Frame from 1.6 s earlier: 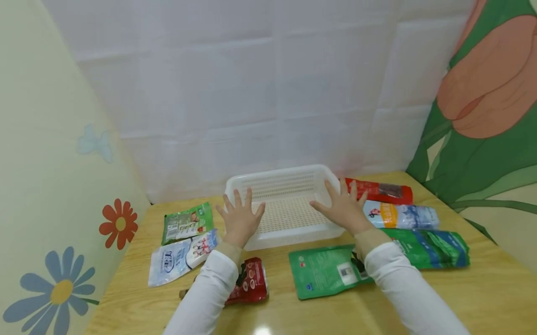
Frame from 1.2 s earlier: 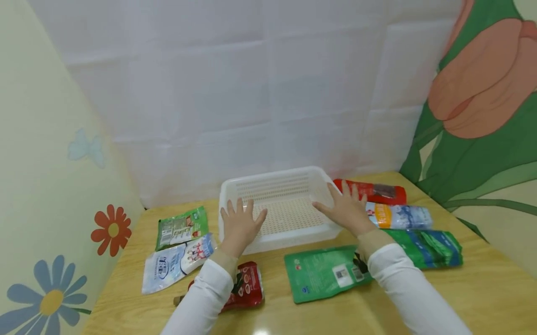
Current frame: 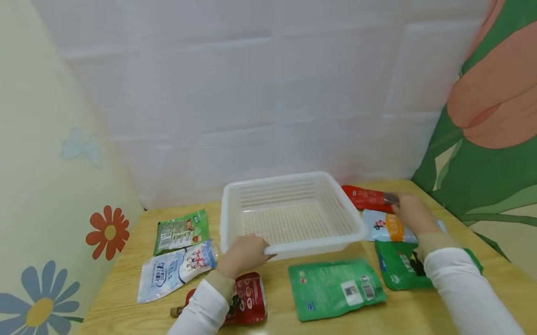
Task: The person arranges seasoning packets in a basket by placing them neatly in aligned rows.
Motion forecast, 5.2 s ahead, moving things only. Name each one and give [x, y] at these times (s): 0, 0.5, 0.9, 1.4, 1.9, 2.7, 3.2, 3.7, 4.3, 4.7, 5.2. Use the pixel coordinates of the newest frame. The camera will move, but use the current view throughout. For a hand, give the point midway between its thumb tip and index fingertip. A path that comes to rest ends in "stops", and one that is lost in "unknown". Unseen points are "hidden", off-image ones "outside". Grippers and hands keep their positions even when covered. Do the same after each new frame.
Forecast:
red dried chili pouch: [375, 200] [375, 200] [377, 199] [377, 199] [377, 199] [388, 191] [384, 189] [357, 202] [323, 223] [309, 231] [299, 236]

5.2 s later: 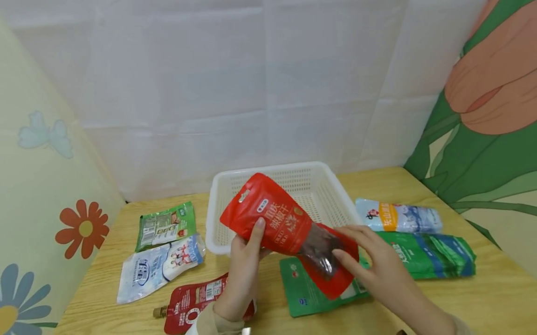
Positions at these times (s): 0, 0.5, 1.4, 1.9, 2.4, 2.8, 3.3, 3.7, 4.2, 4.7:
red dried chili pouch: [291, 234] [295, 252] [307, 250] [327, 222] [349, 174] [339, 170] [326, 182] [323, 182] [320, 185] [320, 186]
left hand: [274, 215] [280, 219] [277, 215] [268, 246] [257, 256] [255, 254] [253, 257] [250, 259] stops
right hand: [342, 241] [326, 260] [325, 256] [338, 230] [347, 189] [340, 181] [334, 191] [333, 194] stops

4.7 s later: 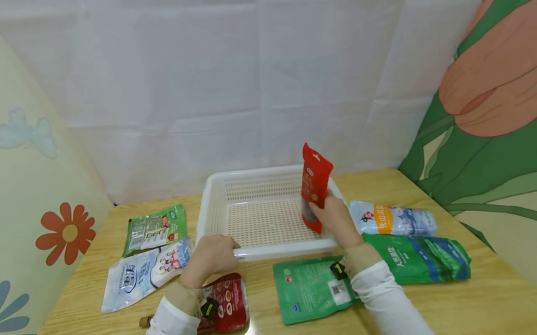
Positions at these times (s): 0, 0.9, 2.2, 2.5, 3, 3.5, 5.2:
right hand: [326, 197] [324, 195] [325, 194] [325, 194] [325, 193] [327, 195] [472, 246]

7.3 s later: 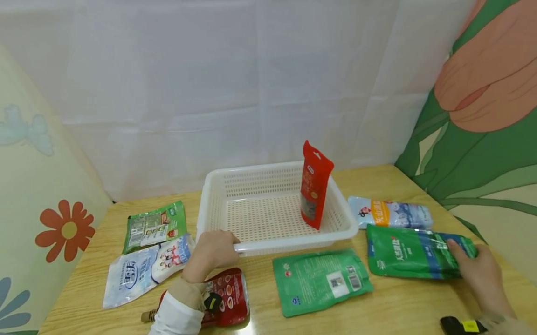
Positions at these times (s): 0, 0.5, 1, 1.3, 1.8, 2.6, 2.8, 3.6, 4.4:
dark green salt pouch with blue stripe: hidden hidden hidden [408, 249] [369, 255] [335, 264] [332, 266] [308, 259] [276, 254]
left hand: [241, 258] [240, 257] [241, 258] [242, 258] [244, 258] [253, 227] [265, 247] [293, 273] [254, 242]

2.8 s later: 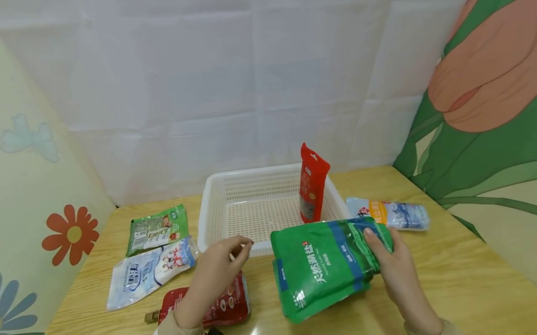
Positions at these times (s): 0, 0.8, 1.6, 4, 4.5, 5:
dark green salt pouch with blue stripe: [331, 265] [307, 259] [276, 254] [315, 249] [326, 183] [293, 181]
left hand: [265, 247] [292, 272] [253, 242] [255, 241] [258, 249] [259, 254]
right hand: [379, 228] [359, 233] [326, 252] [322, 253] [330, 200] [304, 193]

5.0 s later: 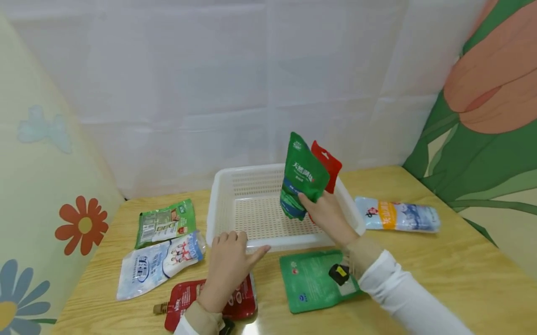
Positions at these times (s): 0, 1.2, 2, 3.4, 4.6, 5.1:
dark green salt pouch with blue stripe: [302, 179] [296, 194] [296, 194] stops
right hand: [313, 191] [312, 212] [313, 219] [318, 219] [319, 231] [317, 248]

